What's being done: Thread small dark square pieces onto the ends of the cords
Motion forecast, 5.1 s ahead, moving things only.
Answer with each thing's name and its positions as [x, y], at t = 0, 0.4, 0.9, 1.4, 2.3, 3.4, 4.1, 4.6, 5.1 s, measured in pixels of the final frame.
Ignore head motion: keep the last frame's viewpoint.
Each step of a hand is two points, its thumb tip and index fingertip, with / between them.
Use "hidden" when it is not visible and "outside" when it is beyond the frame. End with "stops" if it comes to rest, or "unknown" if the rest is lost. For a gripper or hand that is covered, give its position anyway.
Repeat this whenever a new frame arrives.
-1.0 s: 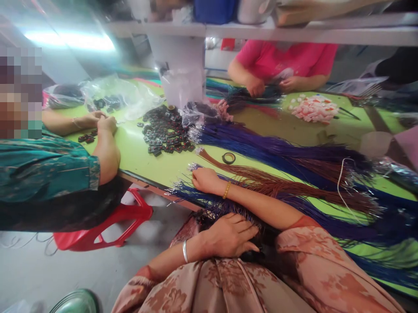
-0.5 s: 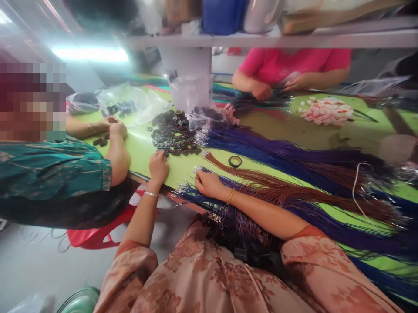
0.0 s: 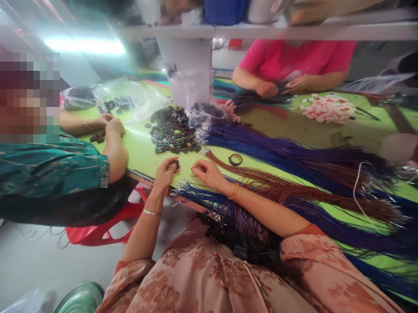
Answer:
small dark square connector: [176, 163] [189, 175] [192, 176] [195, 178] [190, 188] [196, 180] [200, 181] [202, 177] [202, 177]
blue metal-tipped cord: [195, 169] [199, 176] [202, 179] [201, 180] [202, 190] hidden hidden hidden hidden
purple metal-tipped cord: hidden hidden hidden hidden [202, 171] [205, 182] [205, 183] [214, 184] [215, 185]
left hand: [177, 163]/[178, 158] [189, 174]/[190, 167] [192, 176]/[193, 169] [195, 177]/[194, 172] [190, 186]/[191, 181] [195, 179]/[196, 173] [200, 180]/[198, 176] [202, 176]/[200, 173] [202, 176]/[200, 173]
right hand: [193, 171]/[194, 172] [197, 177]/[198, 180] [199, 179]/[200, 181] [199, 180]/[199, 183] [205, 178]/[205, 175] [205, 183]/[205, 183] [204, 184]/[205, 186] [215, 159]/[215, 162] [212, 159]/[213, 159]

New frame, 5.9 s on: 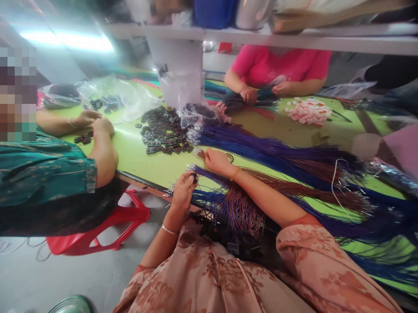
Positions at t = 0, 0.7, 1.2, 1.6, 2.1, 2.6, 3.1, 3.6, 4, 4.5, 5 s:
small dark square connector: [195, 178] [194, 177] [194, 178] [195, 178] [205, 186] hidden hidden hidden hidden hidden hidden
small dark square connector: hidden hidden hidden hidden hidden hidden [169, 150] [164, 164] [179, 176] [186, 178] [189, 181]
brown metal-tipped cord: [204, 156] [204, 170] [203, 175] [202, 177] hidden hidden hidden hidden hidden hidden hidden
blue metal-tipped cord: hidden hidden hidden hidden hidden hidden hidden [189, 170] [190, 173] [195, 179] [195, 182]
left hand: [194, 176]/[193, 174] [193, 176]/[192, 173] [193, 177]/[192, 173] [196, 178]/[193, 174] [209, 190]/[210, 184] [240, 229]/[243, 214] [171, 153]/[173, 152] [168, 168]/[166, 160] [178, 176]/[178, 169] [185, 178]/[185, 172] [189, 181]/[187, 176]
right hand: [207, 157]/[206, 157] [201, 173]/[203, 175] [199, 176]/[202, 178] [200, 178]/[200, 180] [203, 172]/[203, 176] [194, 185]/[195, 184] [197, 182]/[199, 182] [187, 173]/[187, 174] [187, 176]/[188, 178] [194, 179]/[197, 183] [194, 183]/[196, 187]

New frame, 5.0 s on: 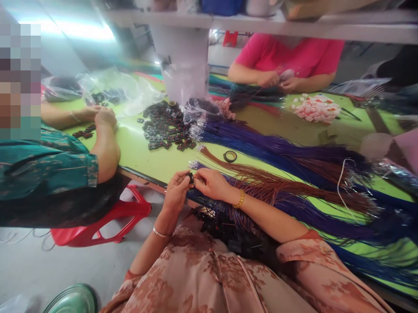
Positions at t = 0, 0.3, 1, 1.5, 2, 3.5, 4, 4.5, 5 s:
purple metal-tipped cord: hidden hidden hidden [201, 165] [201, 176] [208, 181] [207, 181] hidden hidden
brown metal-tipped cord: hidden hidden hidden hidden hidden [202, 151] [199, 157] [203, 171] [203, 175]
right hand: [196, 180]/[198, 184] [198, 185]/[199, 188] [209, 167]/[210, 169] [201, 166]/[201, 168] [199, 177]/[201, 181] [203, 158]/[203, 159] [197, 160]/[197, 162] [200, 173]/[202, 178] [200, 175]/[203, 179]

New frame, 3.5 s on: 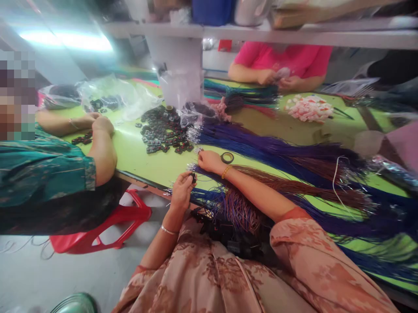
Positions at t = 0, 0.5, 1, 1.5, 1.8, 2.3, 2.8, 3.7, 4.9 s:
small dark square connector: hidden hidden hidden hidden hidden hidden hidden [164, 161] [189, 179]
brown metal-tipped cord: [200, 153] [197, 159] [201, 173] [201, 177] [202, 178] hidden hidden hidden hidden
blue metal-tipped cord: hidden hidden hidden hidden hidden hidden hidden [188, 177] [196, 180]
left hand: [193, 176]/[191, 173] [193, 177]/[191, 174] [192, 177]/[190, 173] [192, 177]/[190, 173] [196, 178]/[192, 174] [196, 181]/[193, 176] [246, 240]/[252, 236] [168, 165]/[168, 159] [188, 177]/[186, 174]
right hand: [201, 160]/[202, 161] [195, 162]/[195, 164] [198, 175]/[201, 180] [198, 177]/[202, 181] [198, 177]/[201, 182] [201, 171]/[202, 178] [192, 188]/[192, 188] [188, 180]/[188, 182] [192, 182]/[194, 183]

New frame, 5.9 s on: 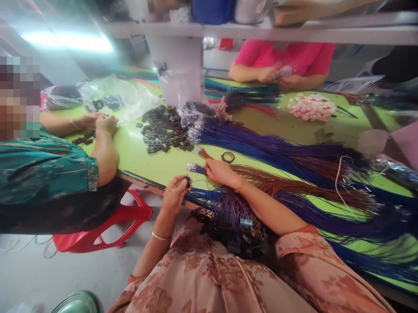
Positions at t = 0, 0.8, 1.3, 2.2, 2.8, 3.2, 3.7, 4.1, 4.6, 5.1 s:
small dark square connector: [188, 182] [191, 178] [193, 178] [196, 175] [197, 176] [196, 176] [196, 176] [197, 177] hidden hidden
purple metal-tipped cord: [204, 170] [200, 176] [201, 178] [209, 180] [209, 181] hidden hidden hidden hidden hidden
brown metal-tipped cord: hidden hidden hidden hidden [202, 149] [204, 170] [204, 172] [204, 174] hidden hidden
left hand: [188, 180]/[187, 177] [190, 176]/[189, 173] [192, 177]/[190, 174] [196, 173]/[193, 172] [196, 175]/[193, 173] [195, 174]/[193, 172] [195, 175]/[193, 172] [197, 176]/[194, 174] [219, 202]/[223, 197] [200, 182]/[198, 173]
right hand: [207, 168]/[207, 169] [196, 179]/[199, 181] [197, 180]/[199, 182] [202, 162]/[201, 166] [202, 153]/[201, 155] [201, 170]/[202, 172] [200, 175]/[203, 177] [200, 176]/[201, 178] [201, 171]/[202, 175] unknown

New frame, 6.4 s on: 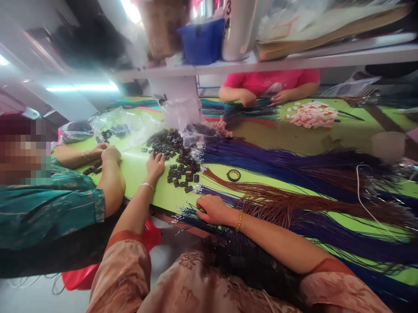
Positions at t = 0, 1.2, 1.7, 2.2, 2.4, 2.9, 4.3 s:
small dark square connector: hidden hidden hidden hidden [180, 168] [179, 191] [192, 203]
heap of dark square connectors: [175, 155] [173, 160] [171, 159] [169, 161] stops
left hand: [164, 156]/[162, 153] [191, 182]/[195, 176] [193, 173]/[197, 172] [187, 175]/[192, 171] [182, 174]/[184, 163] [179, 196]/[179, 186] [194, 209]/[191, 197]
right hand: [198, 213]/[200, 210] [199, 212]/[200, 209] [199, 212]/[201, 209] [202, 209]/[203, 210] [203, 207]/[201, 207] [196, 199]/[197, 199] [202, 208]/[203, 209]

